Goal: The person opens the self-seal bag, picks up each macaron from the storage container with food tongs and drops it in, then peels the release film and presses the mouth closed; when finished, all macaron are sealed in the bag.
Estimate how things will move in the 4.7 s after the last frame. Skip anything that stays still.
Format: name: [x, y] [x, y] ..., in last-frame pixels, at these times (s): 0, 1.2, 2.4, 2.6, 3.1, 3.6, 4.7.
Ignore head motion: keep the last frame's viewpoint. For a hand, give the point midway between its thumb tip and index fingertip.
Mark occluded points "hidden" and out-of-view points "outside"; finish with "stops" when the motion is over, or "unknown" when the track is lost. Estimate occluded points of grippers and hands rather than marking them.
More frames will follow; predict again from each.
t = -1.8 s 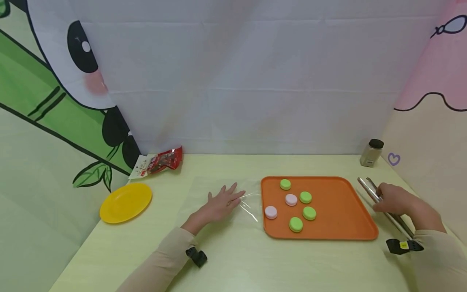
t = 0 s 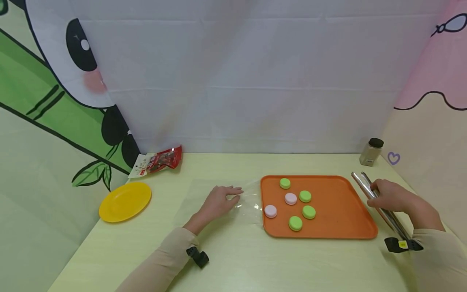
metal food tongs: [381, 204] [373, 201] [361, 187] [356, 187] [348, 197] [345, 198] [338, 192]
green macaron: [305, 196] [305, 196] [305, 196] [305, 196] [305, 196] [305, 196] [297, 185]
right hand: [362, 196] [349, 190] [343, 181] [340, 183] [338, 200] [335, 202] [330, 196]

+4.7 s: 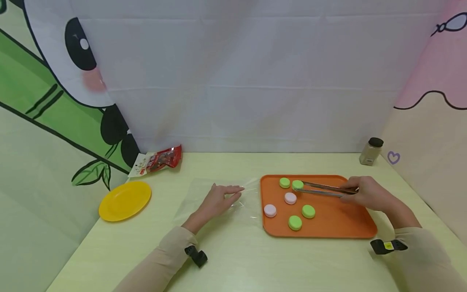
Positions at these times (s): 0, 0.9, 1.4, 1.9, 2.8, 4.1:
metal food tongs: [338, 191] [281, 193] [273, 195] [267, 194] [255, 193] [250, 191]
green macaron: [297, 185] [245, 190] [232, 195] [229, 195] hidden hidden
right hand: [330, 195] [274, 196] [266, 200] [262, 201] [253, 198] [245, 196]

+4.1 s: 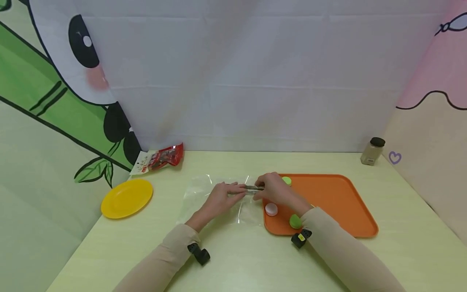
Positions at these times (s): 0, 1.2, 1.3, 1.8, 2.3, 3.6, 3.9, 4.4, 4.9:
metal food tongs: [252, 190] [329, 186] [328, 186] [327, 187] [330, 186] [298, 193] [293, 193] [289, 193] [287, 197]
green macaron: [287, 181] [287, 181] [287, 181] [286, 179] [288, 179] [257, 194] [252, 192] [248, 192] [247, 199]
right hand: [247, 194] [324, 189] [323, 190] [320, 191] [323, 189] [293, 196] [291, 196] [286, 197] [285, 199]

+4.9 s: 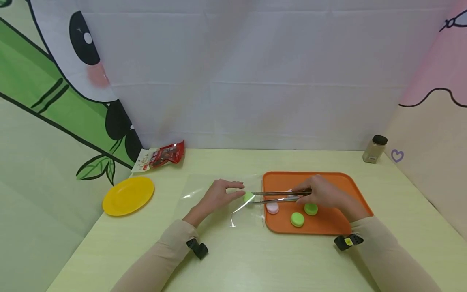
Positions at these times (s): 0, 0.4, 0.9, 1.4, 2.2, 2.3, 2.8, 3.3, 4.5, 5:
metal food tongs: [288, 195] [288, 195] [288, 193] [289, 192] [284, 195] [285, 196] [283, 196] [264, 197] [248, 200] [261, 196]
right hand: [287, 198] [285, 197] [285, 196] [287, 194] [281, 198] [282, 198] [281, 198] [265, 202] [247, 201] [264, 201]

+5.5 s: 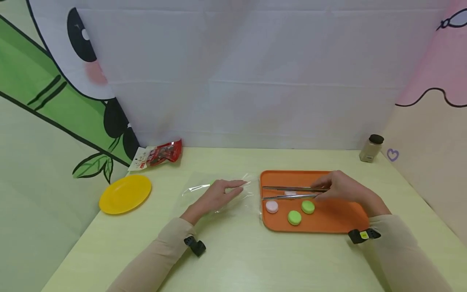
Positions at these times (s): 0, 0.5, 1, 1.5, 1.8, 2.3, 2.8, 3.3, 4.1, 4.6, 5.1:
metal food tongs: [303, 192] [281, 188] [278, 187] [277, 188] [276, 188] [277, 187] [277, 184] [272, 188] [279, 185] [277, 183] [320, 189]
right hand: [303, 193] [280, 194] [278, 194] [279, 194] [277, 192] [277, 192] [278, 192] [274, 193] [283, 193] [278, 188] [324, 192]

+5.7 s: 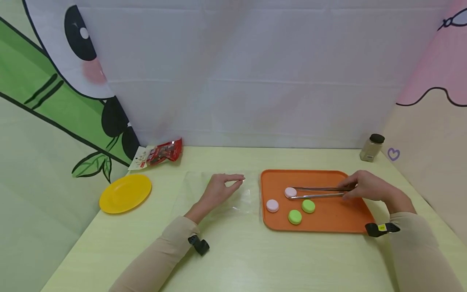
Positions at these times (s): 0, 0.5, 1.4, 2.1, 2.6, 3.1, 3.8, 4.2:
metal food tongs: [332, 192] [313, 183] [253, 189] [239, 192] [239, 192] [242, 186] [281, 175] [322, 184]
pink macaron: [290, 192] [272, 182] hidden [200, 191] stops
right hand: [331, 194] [313, 187] [252, 196] [237, 197] [236, 196] [240, 190] [287, 178] [326, 187]

